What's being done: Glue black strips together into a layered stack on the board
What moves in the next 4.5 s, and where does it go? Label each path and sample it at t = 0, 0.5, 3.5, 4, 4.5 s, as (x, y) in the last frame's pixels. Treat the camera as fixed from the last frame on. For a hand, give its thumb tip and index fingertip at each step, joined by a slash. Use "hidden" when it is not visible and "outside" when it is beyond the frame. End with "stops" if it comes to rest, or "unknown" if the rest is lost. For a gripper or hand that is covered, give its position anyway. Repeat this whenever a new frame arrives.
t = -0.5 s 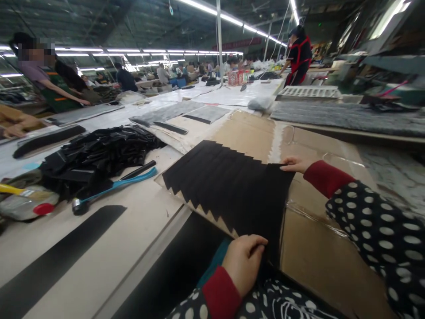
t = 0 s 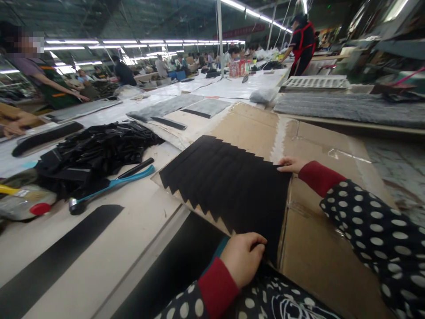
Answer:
cardboard board with layered strips: (276, 191) (276, 191) (252, 150) (143, 174) (143, 174)
black strip: (276, 211) (276, 212) (230, 165) (230, 165) hidden
left hand: (264, 246)/(270, 244) (263, 254)/(268, 245) (188, 169)/(188, 167) (147, 313)/(177, 252) outside

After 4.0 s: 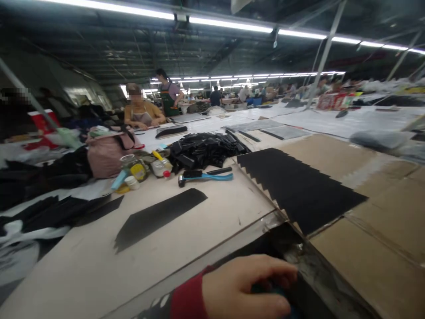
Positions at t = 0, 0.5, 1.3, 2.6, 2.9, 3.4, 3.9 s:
black strip: (163, 215) (163, 215) (169, 223) (167, 227) (168, 230) stops
left hand: (289, 299)/(299, 266) (135, 231)/(140, 219) (151, 229)/(152, 215) (122, 252)/(123, 238) (120, 258)/(118, 246) (120, 256)/(116, 252) (123, 256)/(116, 252)

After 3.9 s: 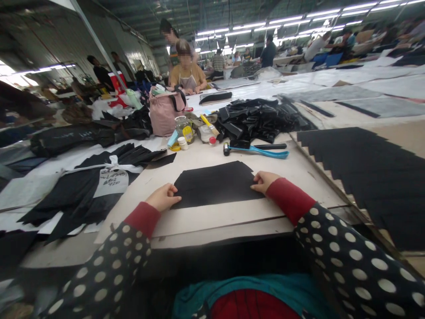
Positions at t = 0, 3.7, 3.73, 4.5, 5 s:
blue-handled brush: (258, 152) (258, 152) (258, 152) (253, 149) (247, 144)
left hand: (182, 197)/(176, 193) (261, 213)/(264, 211) (246, 203)/(248, 202) (182, 183)/(183, 182) (177, 180)/(179, 172)
right hand: (252, 187)/(255, 183) (416, 165)/(405, 160) (383, 162)/(374, 158) (264, 158)/(263, 153) (251, 160)/(254, 151)

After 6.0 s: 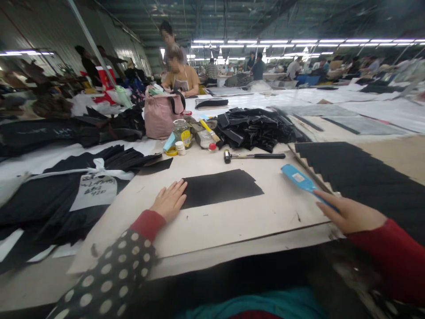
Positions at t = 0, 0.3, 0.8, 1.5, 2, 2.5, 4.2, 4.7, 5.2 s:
blue-handled brush: (311, 188) (276, 156) stops
black strip: (221, 190) (221, 190) (217, 190) (220, 196) (218, 197) (221, 199) outside outside outside
right hand: (313, 205)/(308, 193) (286, 172)/(278, 161) (248, 182)/(247, 182) (250, 189)/(253, 191) (251, 194)/(254, 193) (260, 186)/(259, 185) unknown

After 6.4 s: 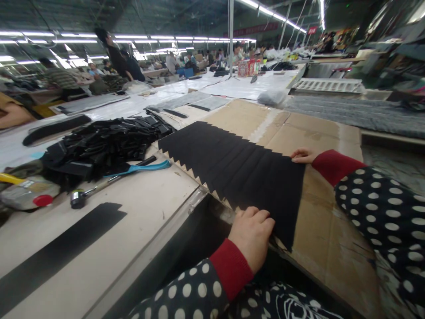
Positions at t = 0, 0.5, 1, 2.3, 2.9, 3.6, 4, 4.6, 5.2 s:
blue-handled brush: (135, 168) (135, 168) (135, 168) hidden (150, 186) (81, 211) (23, 231) (122, 188) (122, 188)
black strip: (290, 197) (248, 217) hidden hidden hidden hidden hidden hidden hidden
black strip: (63, 245) (63, 245) (63, 245) (63, 245) (63, 245) (63, 245) (63, 245) (70, 252) (77, 250)
left hand: (270, 229)/(275, 224) (209, 270)/(218, 249) outside outside outside unknown

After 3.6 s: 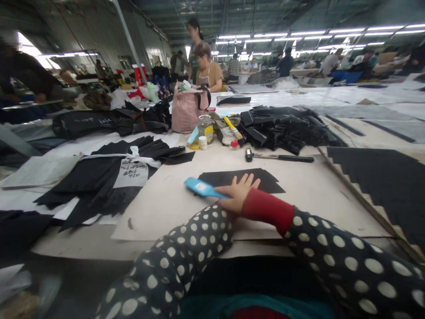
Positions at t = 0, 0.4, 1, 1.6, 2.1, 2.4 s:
blue-handled brush: (278, 168) (250, 158) (293, 168) stops

